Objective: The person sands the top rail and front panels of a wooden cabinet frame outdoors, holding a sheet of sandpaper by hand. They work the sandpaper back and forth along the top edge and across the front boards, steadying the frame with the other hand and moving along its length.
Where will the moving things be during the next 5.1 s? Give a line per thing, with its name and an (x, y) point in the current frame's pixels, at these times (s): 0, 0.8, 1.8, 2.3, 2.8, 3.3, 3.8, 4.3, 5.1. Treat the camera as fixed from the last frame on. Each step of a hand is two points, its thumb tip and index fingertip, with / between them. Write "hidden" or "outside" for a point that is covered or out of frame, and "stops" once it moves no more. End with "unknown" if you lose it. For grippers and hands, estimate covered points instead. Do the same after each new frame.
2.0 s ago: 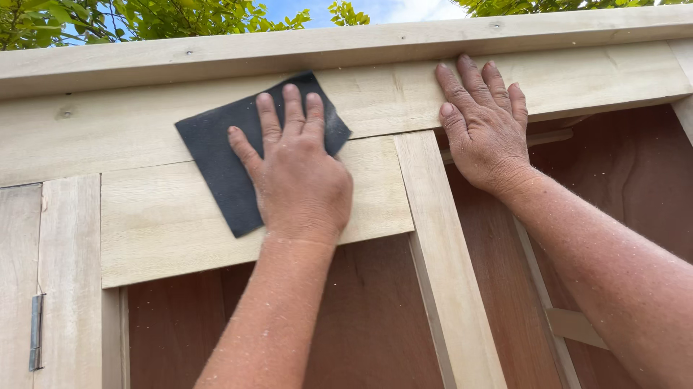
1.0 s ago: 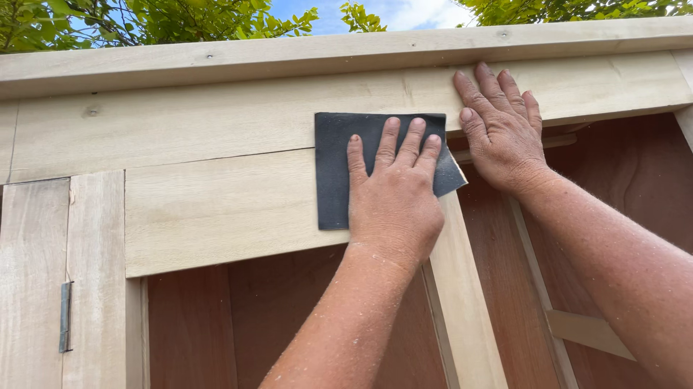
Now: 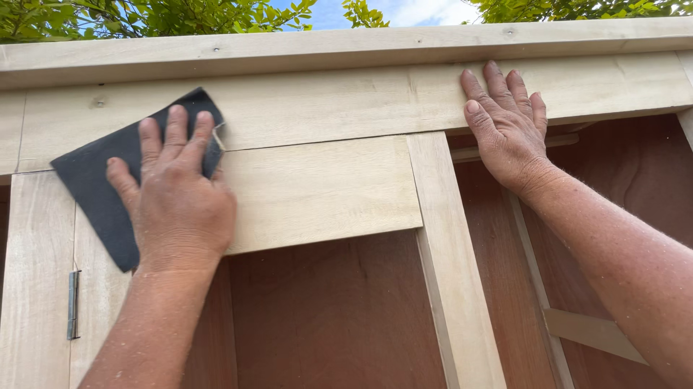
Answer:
dark gray sandpaper sheet: (146, 175) (260, 161) (30, 229) (24, 229) (22, 235) (14, 243) (10, 245) (22, 243) (186, 154)
left hand: (217, 164)/(208, 118) (306, 177)/(311, 122) (100, 221)/(99, 181) (97, 213)/(93, 175) (91, 221)/(100, 185) (81, 232)/(93, 195) (81, 234)/(89, 198) (92, 230)/(99, 192) (249, 167)/(237, 104)
right hand: (467, 106)/(468, 73) (467, 107)/(472, 81) (334, 139)/(361, 90) (334, 141)/(360, 90) (333, 141)/(359, 92) (332, 141)/(357, 92) (330, 143)/(355, 93) (330, 141)/(354, 92) (381, 111)/(381, 75)

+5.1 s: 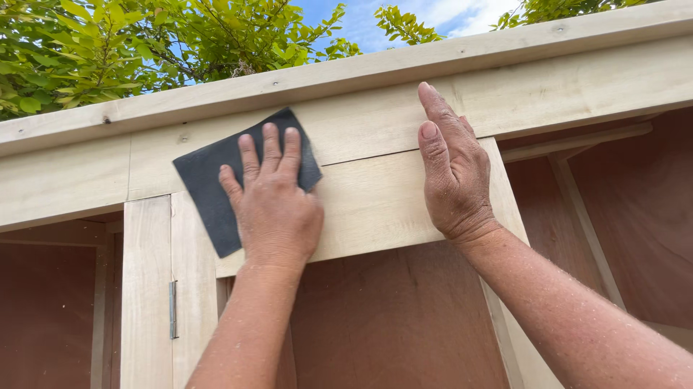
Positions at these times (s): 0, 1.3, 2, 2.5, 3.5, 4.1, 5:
dark gray sandpaper sheet: (247, 175) (264, 154) (109, 192) (116, 197) (146, 219) (125, 228) (203, 187)
left hand: (301, 183)/(288, 126) (307, 160)/(309, 116) (161, 163)/(147, 140) (177, 161)/(152, 135) (196, 197)/(171, 164) (172, 196)/(148, 173) (242, 174)/(224, 132)
right hand: (426, 122)/(423, 86) (403, 127)/(403, 103) (404, 136)/(396, 126) (413, 138)/(409, 121) (382, 145)/(398, 94) stops

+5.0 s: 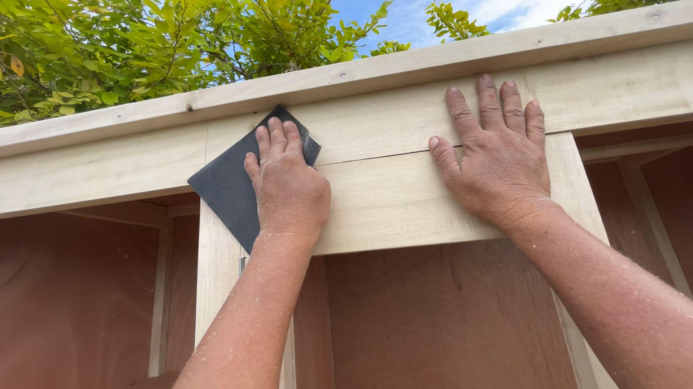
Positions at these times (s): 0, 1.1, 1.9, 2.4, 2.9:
dark gray sandpaper sheet: (257, 177) (196, 183) (175, 201) (294, 177) (272, 190)
left hand: (294, 166)/(278, 125) (242, 157)/(225, 129) (218, 177)/(205, 152) (330, 182)/(330, 136) (309, 190)/(309, 146)

